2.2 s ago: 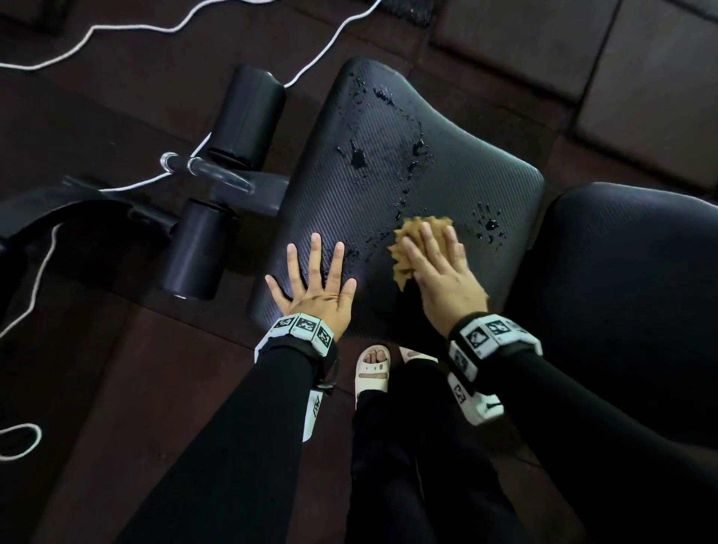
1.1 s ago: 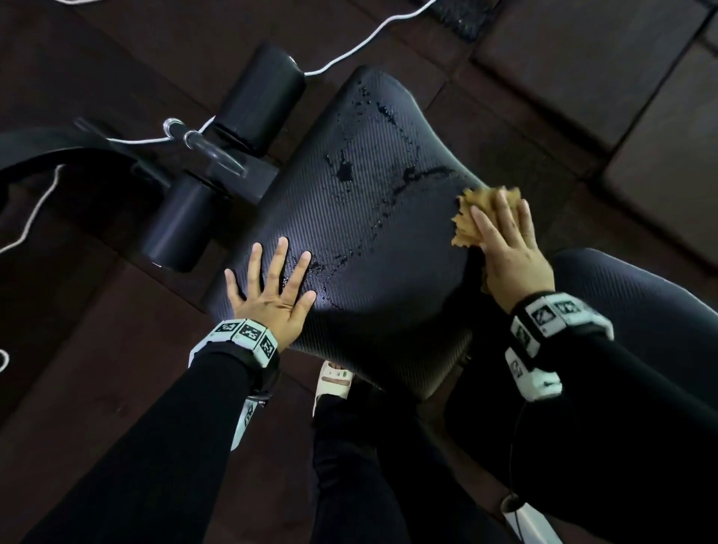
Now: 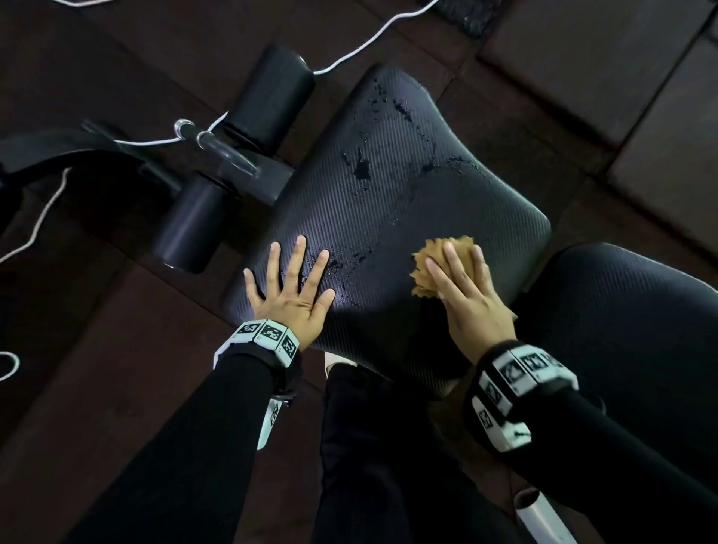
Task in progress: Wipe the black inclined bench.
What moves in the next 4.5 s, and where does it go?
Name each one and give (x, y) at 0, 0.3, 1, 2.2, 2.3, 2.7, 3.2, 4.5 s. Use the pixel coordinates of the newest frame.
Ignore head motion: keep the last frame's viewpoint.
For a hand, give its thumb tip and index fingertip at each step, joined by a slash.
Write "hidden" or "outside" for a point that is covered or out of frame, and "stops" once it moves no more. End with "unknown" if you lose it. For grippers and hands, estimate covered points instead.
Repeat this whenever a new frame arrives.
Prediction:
yellow-brown cleaning cloth: (440, 262) (438, 182) (462, 196) (379, 103) (352, 135) (420, 164) (380, 213) (313, 230)
left hand: (330, 291)/(323, 249) (331, 290)/(323, 250) (329, 290)/(319, 250) (329, 288)/(318, 249) (329, 287)/(318, 248) (328, 287)/(318, 248) (308, 288)/(306, 246) (242, 317)/(229, 281)
right hand: (446, 297)/(432, 260) (450, 203)/(432, 170) (451, 222)/(465, 187) (376, 137)/(368, 97) (362, 175)/(345, 136) (434, 192)/(420, 150) (396, 261)/(380, 215) (332, 274)/(307, 222)

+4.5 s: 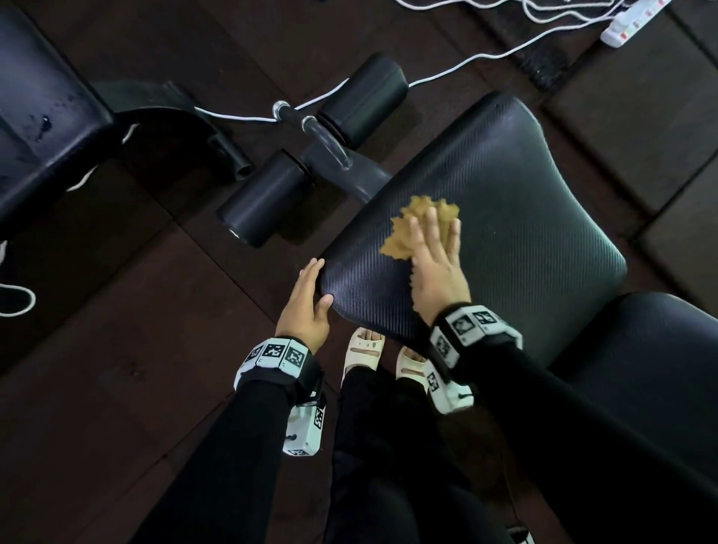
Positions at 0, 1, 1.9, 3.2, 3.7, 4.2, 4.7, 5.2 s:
yellow-brown cleaning cloth: (417, 227) (358, 258) (343, 231) (477, 113) (500, 123) (574, 231) (556, 218) (599, 265)
left hand: (326, 295)/(320, 258) (329, 300)/(301, 270) (317, 269)/(306, 263) (315, 262)/(314, 257) stops
right hand: (424, 271)/(415, 217) (361, 306)/(350, 265) (349, 258)/(332, 240) (462, 157)/(454, 127) (500, 100)/(508, 90) (571, 205)/(564, 211) (561, 191)/(558, 185) (619, 244)/(607, 250)

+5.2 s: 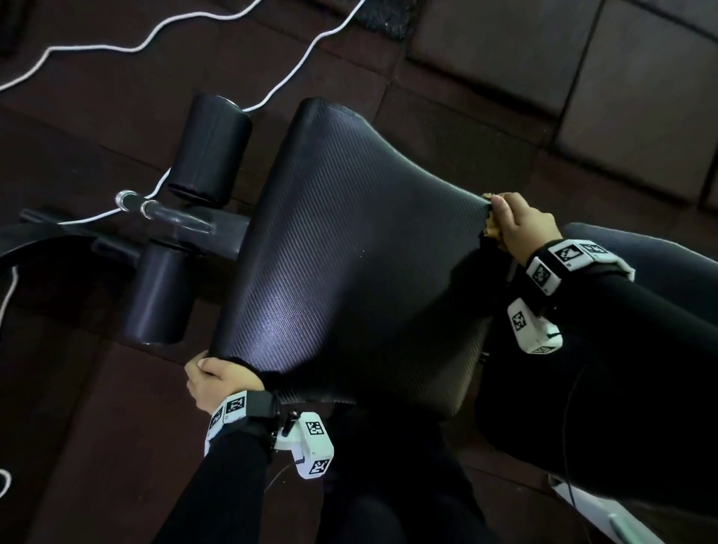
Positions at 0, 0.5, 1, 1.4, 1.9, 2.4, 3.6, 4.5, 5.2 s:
yellow-brown cleaning cloth: (491, 224) (464, 368) (468, 363) (480, 374) (392, 358) (395, 337) (304, 393) (260, 434) outside
left hand: (199, 365)/(204, 351) (197, 363)/(200, 356) (194, 360)/(198, 356) (193, 359)/(197, 358) (237, 358)/(195, 356) (431, 347)/(397, 316) (274, 396)/(254, 405) (271, 431)/(223, 414) outside
right hand: (497, 200)/(495, 203) (461, 351)/(482, 323) (465, 352)/(488, 323) (472, 381)/(490, 343) (411, 379)/(396, 342) (454, 325)/(446, 281) (369, 357)/(356, 306) (366, 375)/(363, 314) outside/(446, 494)

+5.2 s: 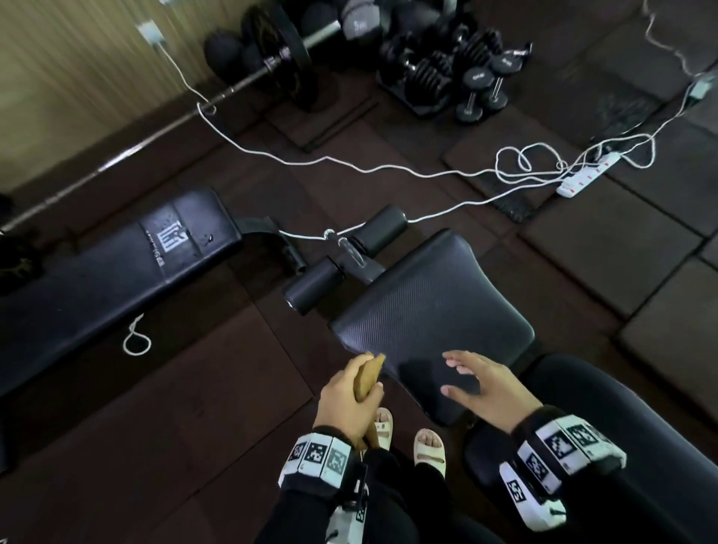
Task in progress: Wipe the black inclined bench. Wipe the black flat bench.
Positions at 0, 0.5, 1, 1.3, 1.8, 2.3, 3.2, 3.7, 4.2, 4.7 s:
yellow-brown cleaning cloth: (367, 381) (345, 396) (214, 427) (95, 445) (42, 439) (55, 324) (176, 258) (172, 249) (199, 227) (183, 253)
left hand: (379, 386)/(374, 355) (360, 402)/(355, 370) (231, 425)/(219, 394) (109, 444)/(95, 411) (55, 436)/(39, 406) (65, 321)/(48, 296) (161, 262)/(159, 242) (165, 265)/(160, 253) stops
right hand: (442, 390)/(440, 355) (437, 400)/(433, 361) (304, 397)/(298, 360) (190, 417)/(186, 384) (137, 402)/(131, 373) (99, 297)/(95, 291) (175, 252)/(179, 243) (173, 258)/(172, 249) (199, 232)/(197, 218) (183, 265)/(184, 254)

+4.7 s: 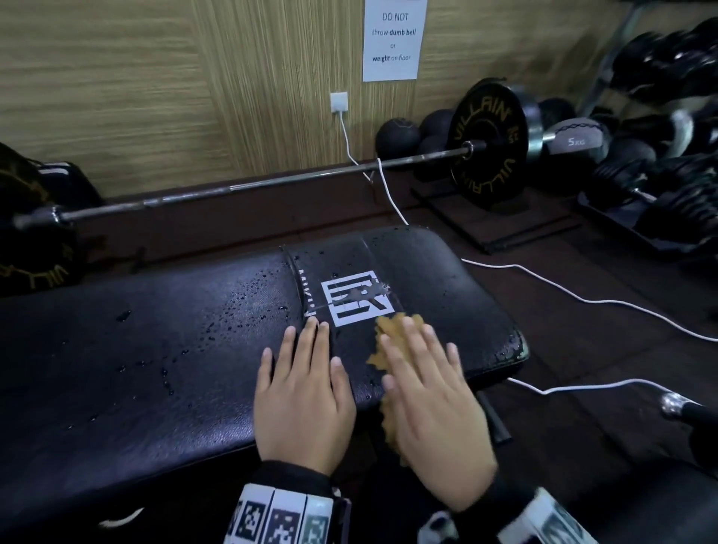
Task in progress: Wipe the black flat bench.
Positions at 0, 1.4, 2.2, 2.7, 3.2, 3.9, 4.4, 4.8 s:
yellow-brown cleaning cloth: (394, 345) (494, 339) (482, 361) (470, 325) (496, 319) (466, 263) (394, 255) (436, 263)
left hand: (335, 363)/(324, 334) (334, 354)/(326, 318) (339, 352)/(325, 313) (307, 354)/(299, 313) (292, 352)/(279, 314) (294, 357)/(282, 329) stops
right hand: (393, 379)/(386, 347) (509, 317)/(531, 291) (471, 358)/(525, 335) (469, 322)/(489, 288) (487, 317)/(480, 281) (446, 260)/(439, 233) (365, 251)/(358, 224) (443, 280)/(420, 241)

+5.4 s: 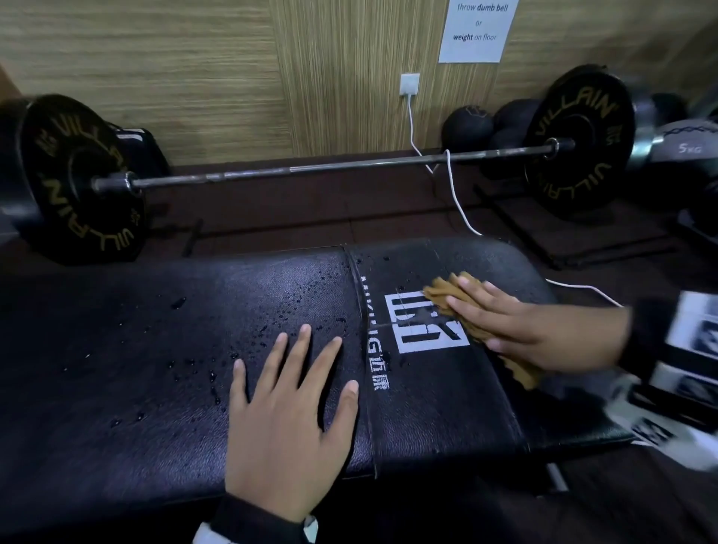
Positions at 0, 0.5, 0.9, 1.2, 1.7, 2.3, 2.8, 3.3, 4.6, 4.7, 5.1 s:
yellow-brown cleaning cloth: (471, 314) (493, 262) (477, 252) (426, 245) (377, 254) (308, 320) (364, 254) (399, 291) (377, 357) (345, 343) (290, 447)
left hand: (351, 390)/(340, 351) (306, 395)/(301, 335) (286, 393)/(284, 352) (286, 393)/(283, 350) (283, 392)/(276, 353) (281, 395)/(272, 356) (283, 393)/(274, 354) (281, 394)/(272, 354) (202, 419)/(218, 368) (195, 419)/(210, 370) (182, 419)/(200, 367)
right hand: (483, 341)/(450, 289) (468, 256)/(457, 219) (452, 243)/(451, 235) (403, 238)/(418, 261) (375, 258)/(348, 238) (350, 333)/(305, 310) (365, 256)/(346, 226) (417, 301)/(377, 267) (368, 393)/(373, 355) (326, 379)/(334, 338) (318, 502)/(296, 443)

